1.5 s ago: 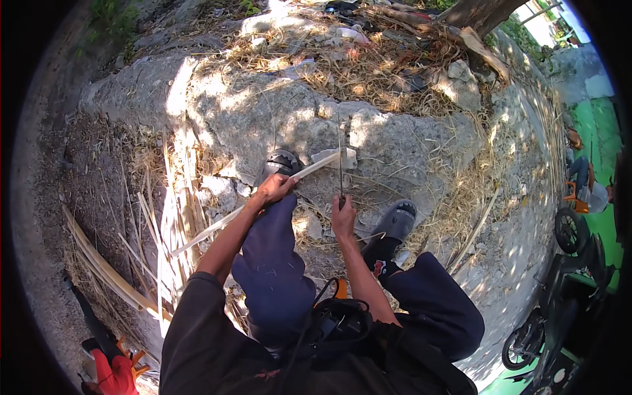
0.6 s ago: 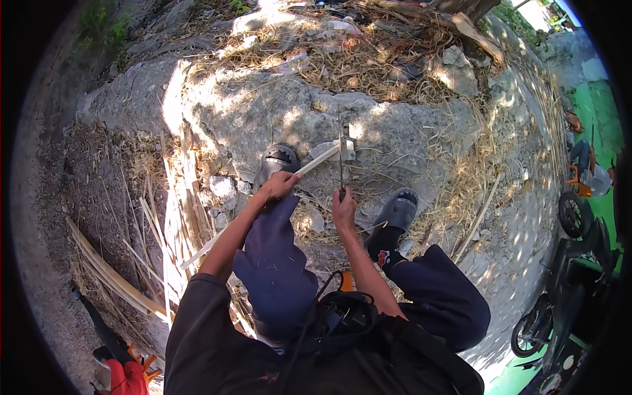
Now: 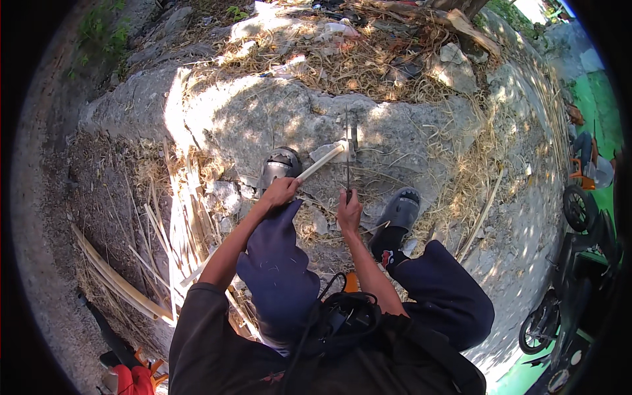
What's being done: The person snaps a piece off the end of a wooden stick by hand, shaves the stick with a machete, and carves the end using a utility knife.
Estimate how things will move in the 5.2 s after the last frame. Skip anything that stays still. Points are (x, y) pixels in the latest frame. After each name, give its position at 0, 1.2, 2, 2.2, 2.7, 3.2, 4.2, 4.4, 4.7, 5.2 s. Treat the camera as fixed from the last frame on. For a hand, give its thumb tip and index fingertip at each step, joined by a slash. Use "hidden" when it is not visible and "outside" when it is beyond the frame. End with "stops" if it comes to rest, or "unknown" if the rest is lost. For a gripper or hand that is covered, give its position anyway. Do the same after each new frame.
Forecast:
long pale wooden stick: (269, 204) (268, 202) (269, 203) (267, 201) (250, 194) (247, 184) (267, 184) stops
machete: (348, 160) (343, 157) (347, 154) (344, 162) (366, 163) (332, 171) (332, 138) stops
small flat pale stone: (331, 153) (331, 153) (331, 153) (331, 153) (331, 153) (310, 159) (294, 176) stops
left hand: (301, 180)/(294, 189) (300, 181)/(293, 191) (300, 180)/(296, 186) (301, 177)/(296, 184) (258, 178)/(256, 193) (255, 169)/(253, 185) (297, 152)/(288, 167) (298, 153)/(291, 169) (296, 153)/(289, 169) (293, 156)/(287, 172)
right hand: (343, 190)/(346, 195) (339, 187)/(343, 193) (341, 188)/(346, 190) (341, 187)/(345, 191) (353, 194)/(355, 199) (329, 202)/(334, 205) (332, 164)/(338, 170) stops

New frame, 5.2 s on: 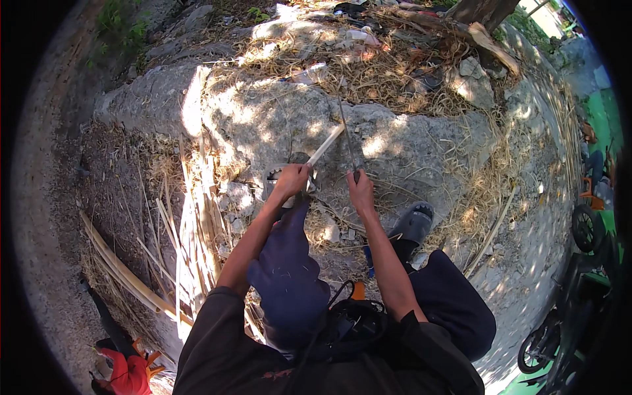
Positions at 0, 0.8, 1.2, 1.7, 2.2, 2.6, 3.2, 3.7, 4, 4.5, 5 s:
long pale wooden stick: (279, 194) (273, 188) (266, 201) (277, 193) (279, 188) (283, 183) (277, 193) (278, 195) stops
machete: (350, 145) (350, 123) (351, 141) (351, 139) (354, 126) (359, 134) (361, 137) (348, 137) stops
left hand: (310, 163)/(303, 178) (304, 158)/(297, 169) (308, 161)/(303, 169) (311, 164)/(304, 176) (308, 157)/(302, 171) (310, 149)/(304, 164) (306, 165)/(298, 180) (309, 165)/(302, 180) stops

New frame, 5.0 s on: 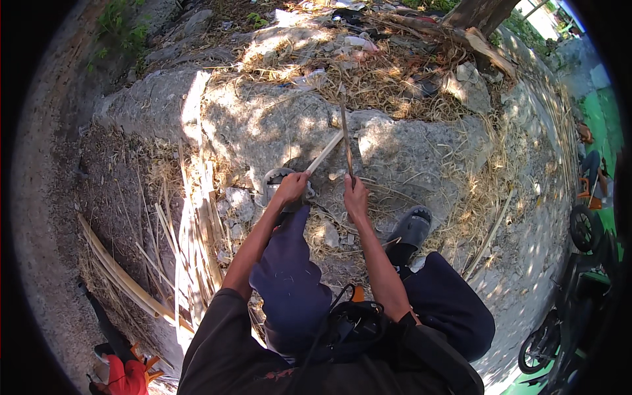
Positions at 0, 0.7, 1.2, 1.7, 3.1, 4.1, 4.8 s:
long pale wooden stick: (280, 199) (281, 202) (285, 200) (283, 198) (225, 192) (215, 182) (217, 181)
machete: (348, 143) (344, 147) (346, 143) (344, 142) (335, 147) (334, 138) (333, 141)
left hand: (309, 172)/(303, 184) (308, 172)/(304, 185) (310, 168)/(305, 183) (310, 167)/(304, 185) (290, 163)/(278, 167) (292, 156)/(280, 157) (288, 158)/(277, 158)
right hand: (347, 175)/(349, 184) (343, 175)/(347, 182) (343, 172)/(346, 178) (342, 175)/(345, 183) (336, 175)/(342, 180) (334, 159)/(340, 164) (330, 158)/(337, 162)

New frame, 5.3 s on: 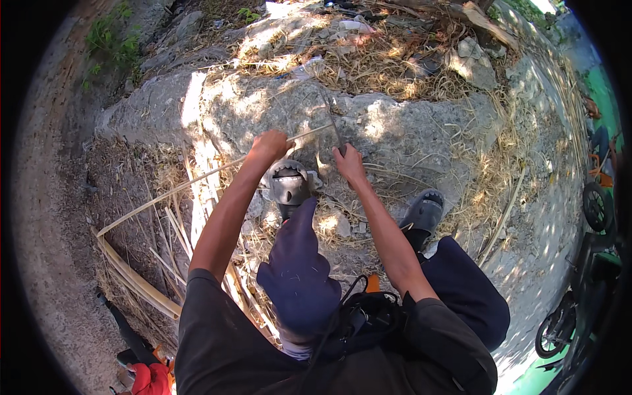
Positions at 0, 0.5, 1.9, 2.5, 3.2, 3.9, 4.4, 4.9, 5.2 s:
long pale wooden stick: (214, 171) (216, 159) (225, 158) (224, 159) (217, 165) (207, 267) (226, 384) (263, 374) (293, 364)
machete: (335, 126) (354, 109) (351, 123) (352, 122) (350, 117) (354, 164) stops
left hand: (293, 145)/(281, 145) (302, 129)/(289, 130) (311, 138)/(298, 138) (312, 138)/(301, 140) (307, 138)/(294, 138) (227, 255)/(218, 256) (237, 364)/(226, 362) (275, 362)/(266, 356) (307, 357)/(292, 354)
right hand: (334, 148)/(342, 152) (353, 140)/(360, 143) (352, 145)/(361, 152) (356, 144)/(362, 153) (353, 147)/(358, 155) (363, 124)/(352, 116) outside/(348, 390) (338, 375)/(319, 347) (387, 310)/(374, 285)

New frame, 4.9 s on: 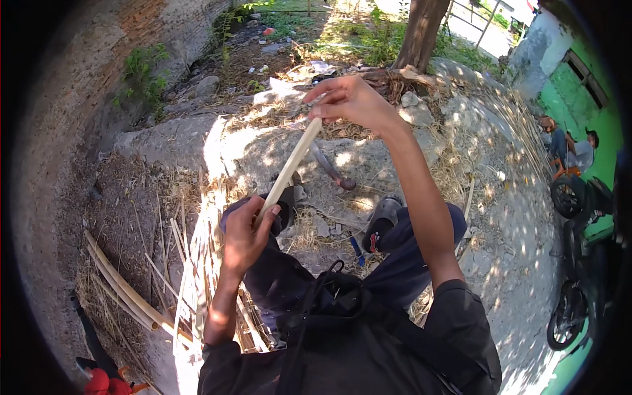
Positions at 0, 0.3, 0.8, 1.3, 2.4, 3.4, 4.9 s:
long pale wooden stick: (269, 204) (288, 216) (314, 208) (332, 203) (333, 195) (302, 190) (291, 216)
blue utility knife: (357, 249) (357, 249) (357, 249) (357, 249) (357, 249) (366, 261) (404, 154)
left hand: (276, 208)/(269, 215) (298, 213)/(286, 223) (322, 207)/(307, 214) (338, 208)/(330, 208) (364, 166)/(361, 166) (327, 131)/(324, 158) (326, 167)/(324, 168)
right hand: (319, 112)/(314, 103) (335, 121)/(330, 116) (362, 119)/(353, 120) (383, 130)/(378, 128) (369, 143)/(368, 147) (355, 254)/(359, 250) (393, 149)/(394, 155)

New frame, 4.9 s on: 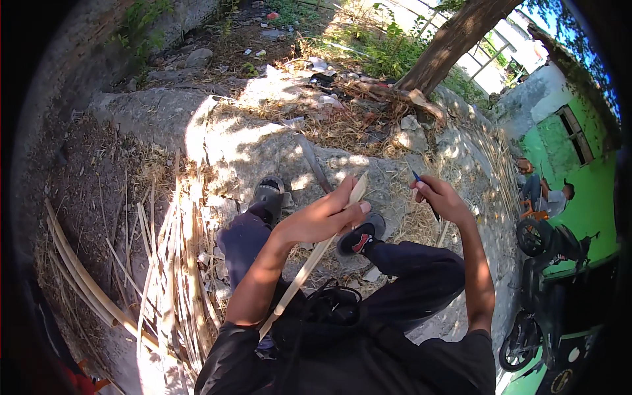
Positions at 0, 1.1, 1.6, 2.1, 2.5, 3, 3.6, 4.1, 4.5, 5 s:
long pale wooden stick: (318, 253) (325, 240) (325, 236) (324, 236) (321, 241) (319, 249) (322, 247) stops
blue utility knife: (426, 196) (386, 175) (387, 173) (390, 167) (387, 171) (386, 174) (405, 153) (389, 174) (386, 175) (384, 176)
left hand: (368, 206)/(360, 204) (377, 208)/(363, 193) (376, 202)/(357, 183) (375, 203)/(356, 181) (369, 191)/(358, 184) (362, 189)/(356, 190) (369, 192)/(357, 199) (378, 213)/(346, 210) stops
right hand: (416, 188)/(412, 192) (377, 195)/(380, 181) (373, 196)/(378, 181) (375, 188)/(382, 175) (374, 192)/(380, 179) (373, 196)/(377, 183) (387, 168)/(391, 165) (375, 192)/(380, 182) (370, 193)/(375, 182) (368, 192)/(373, 181)

